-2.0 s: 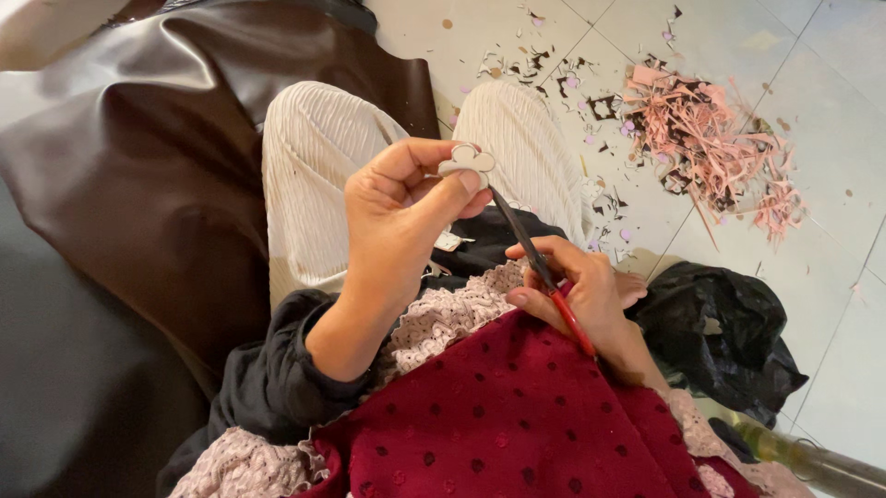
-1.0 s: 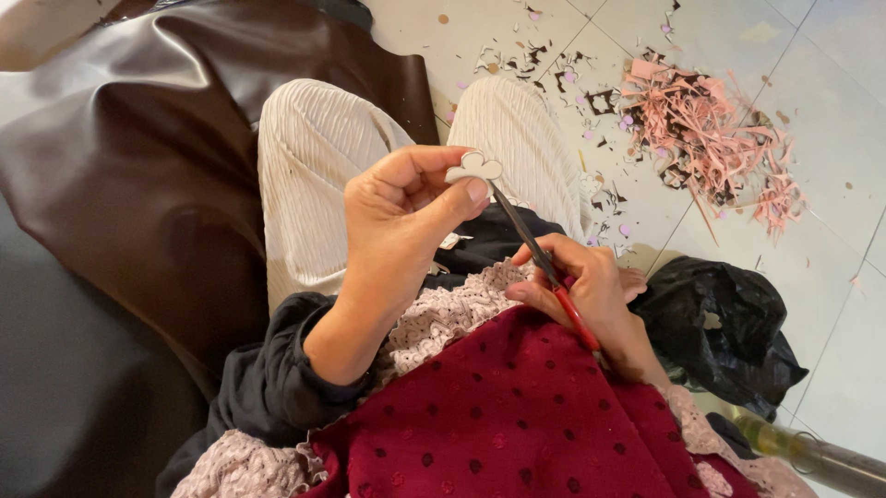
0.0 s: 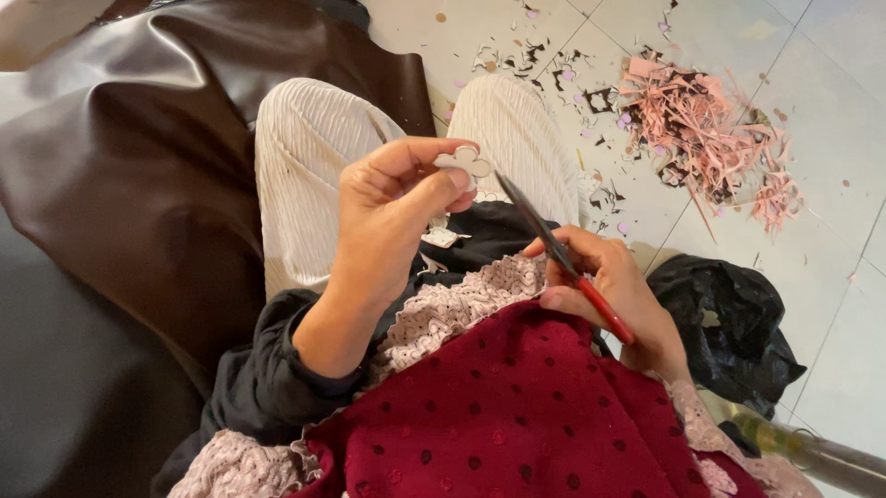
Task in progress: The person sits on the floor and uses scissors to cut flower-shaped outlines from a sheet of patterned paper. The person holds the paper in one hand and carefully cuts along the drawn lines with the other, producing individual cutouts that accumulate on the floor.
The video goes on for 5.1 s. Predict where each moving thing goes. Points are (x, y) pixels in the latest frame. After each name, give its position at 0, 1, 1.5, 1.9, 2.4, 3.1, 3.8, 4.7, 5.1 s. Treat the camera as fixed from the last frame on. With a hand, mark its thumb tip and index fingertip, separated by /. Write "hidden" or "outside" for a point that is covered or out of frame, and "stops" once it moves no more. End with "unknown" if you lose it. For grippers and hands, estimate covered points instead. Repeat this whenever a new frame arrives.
red-handled scissors: (565, 261) (558, 272) (561, 275) (561, 275) (604, 223) (585, 182) (579, 178) (596, 173) (600, 173)
small white flower cutout: (465, 163) (475, 177) (479, 182) (480, 181) (481, 174) (507, 202) (501, 203) (512, 214) (518, 207)
left hand: (456, 175)/(464, 148) (467, 188)/(472, 160) (471, 194)/(476, 165) (473, 195)/(478, 167) (472, 185)/(471, 160) (504, 210)/(505, 193) (504, 206)/(512, 222) (501, 228)/(501, 191) (490, 205)/(498, 188)
right hand: (537, 299)/(532, 258) (527, 306)/(527, 267) (531, 313)/(534, 281) (529, 312)/(538, 286) (569, 280)/(567, 218) (526, 209)/(556, 162) (528, 216)/(549, 166) (542, 207)/(571, 162) (548, 194)/(570, 163)

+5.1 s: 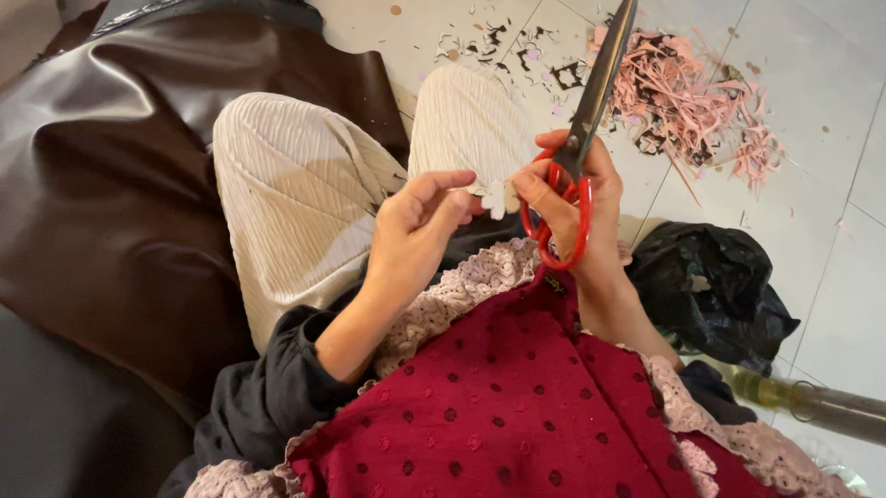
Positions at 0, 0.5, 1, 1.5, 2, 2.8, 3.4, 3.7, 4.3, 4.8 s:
red-handled scissors: (573, 152) (566, 159) (564, 163) (552, 171) (787, 218) (672, 156) outside outside outside outside
small white flower cutout: (496, 196) (492, 200) (492, 200) (484, 207) (724, 234) hidden hidden hidden hidden hidden
paper strip with flower outlines: (437, 190) (437, 190) (437, 190) (437, 190) (437, 190) (470, 209) (399, 39) outside outside outside
left hand: (466, 198)/(473, 179) (476, 204)/(473, 205) (474, 211)/(472, 216) (467, 219)/(463, 217) (439, 205)/(437, 191) (459, 239)/(457, 210) (425, 68)/(436, 45) (380, 24)/outside (387, 50)/(388, 50) (379, 52)/(380, 58)
right hand: (524, 179)/(542, 145) (518, 189)/(539, 150) (519, 189)/(539, 154) (511, 194)/(533, 158) (783, 223)/(778, 213) (639, 168)/(658, 144) outside outside (404, 25)/outside (419, 14)/outside

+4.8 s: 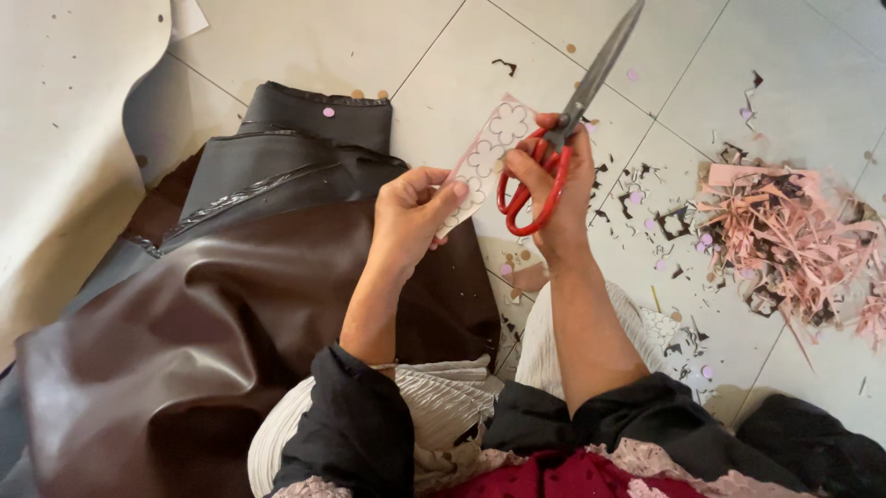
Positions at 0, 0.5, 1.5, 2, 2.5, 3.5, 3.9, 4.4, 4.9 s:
red-handled scissors: (561, 134) (595, 122) (591, 130) (575, 125) (574, 129) (559, 128) (473, 179) (445, 213) (445, 205)
paper strip with flower outlines: (483, 162) (492, 160) (452, 205) (472, 163) (457, 154) (403, 156) (324, 134) (319, 129) (350, 139)
left hand: (463, 187)/(460, 184) (449, 186)/(447, 177) (438, 203)/(448, 184) (416, 153)/(411, 134) (439, 167)/(426, 128) (404, 157)/(409, 151) (343, 135)/(343, 124) (341, 132)/(338, 130) (378, 136)/(373, 129)
right hand: (512, 155)/(538, 123) (548, 141)/(576, 109) (554, 141)/(576, 119) (534, 150)/(554, 115) (527, 154)/(552, 114) (515, 158)/(535, 124) (454, 239)/(458, 192) (426, 263)/(427, 222) (429, 242)/(427, 209)

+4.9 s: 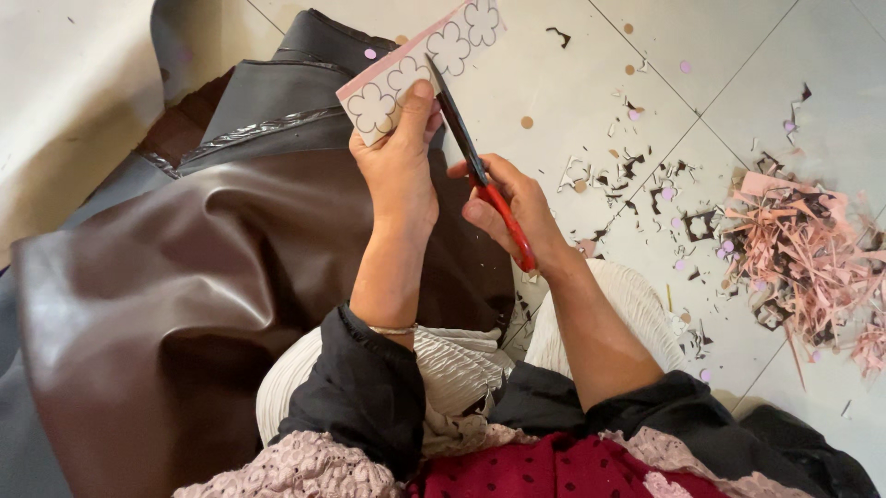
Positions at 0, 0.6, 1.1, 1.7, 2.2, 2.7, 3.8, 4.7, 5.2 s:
red-handled scissors: (478, 172) (490, 159) (495, 158) (497, 160) (501, 158) (501, 157) (523, 150) (510, 156) (528, 157)
paper strip with flower outlines: (422, 69) (462, 85) (470, 85) (468, 87) (478, 92) (475, 92) (444, 113) (448, 112) (411, 53)
left hand: (420, 87)/(415, 79) (457, 103)/(447, 96) (468, 104)/(451, 96) (467, 106)/(452, 96) (478, 112)/(467, 103) (476, 114)/(461, 100) (467, 110)/(465, 108) (475, 114)/(463, 101) (427, 93)/(414, 72)
right hand: (458, 207)/(456, 174) (491, 202)/(458, 156) (495, 190)/(467, 160) (506, 188)/(475, 172) (522, 199)/(472, 150) (521, 195)/(472, 163) (536, 186)/(493, 142) (526, 200)/(486, 163) (516, 198)/(511, 148)

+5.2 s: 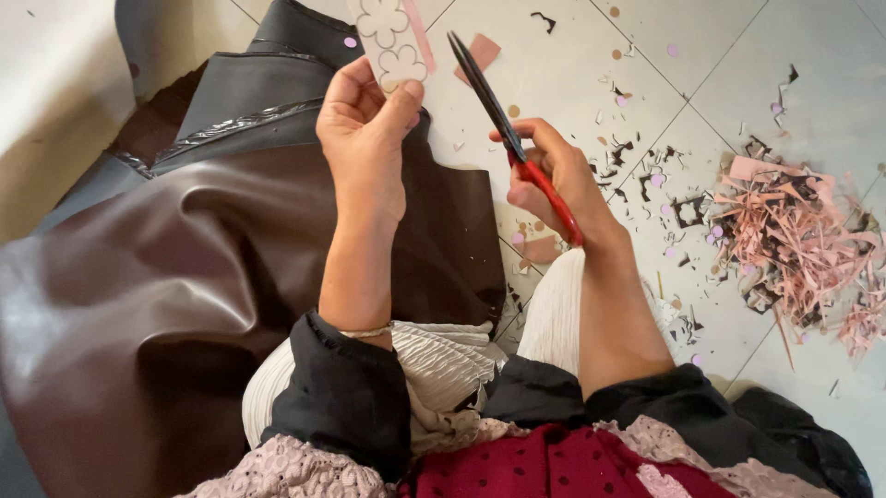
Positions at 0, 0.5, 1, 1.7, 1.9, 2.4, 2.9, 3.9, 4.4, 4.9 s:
red-handled scissors: (515, 147) (492, 146) (483, 153) (477, 158) (483, 155) (487, 153) (493, 152) (517, 169) stops
paper strip with flower outlines: (392, 41) (441, 60) (436, 67) (428, 91) (439, 100) (449, 104) (462, 113) (431, 68) stops
left hand: (410, 83)/(395, 62) (451, 99)/(436, 69) (444, 80)/(435, 81) (422, 75)/(421, 82) (438, 80)/(433, 87) (450, 87)/(443, 97) (466, 98)/(458, 105) (431, 86)/(415, 66) (427, 84)/(416, 63) (419, 89)/(415, 63)
right hand: (504, 189)/(498, 138) (511, 201)/(467, 138) (506, 201)/(460, 152) (493, 207)/(459, 162) (497, 202)/(461, 160) (494, 198)/(467, 158) (507, 194)/(472, 156) (508, 227)/(498, 167) (496, 217)/(494, 167) (499, 205)/(500, 169)

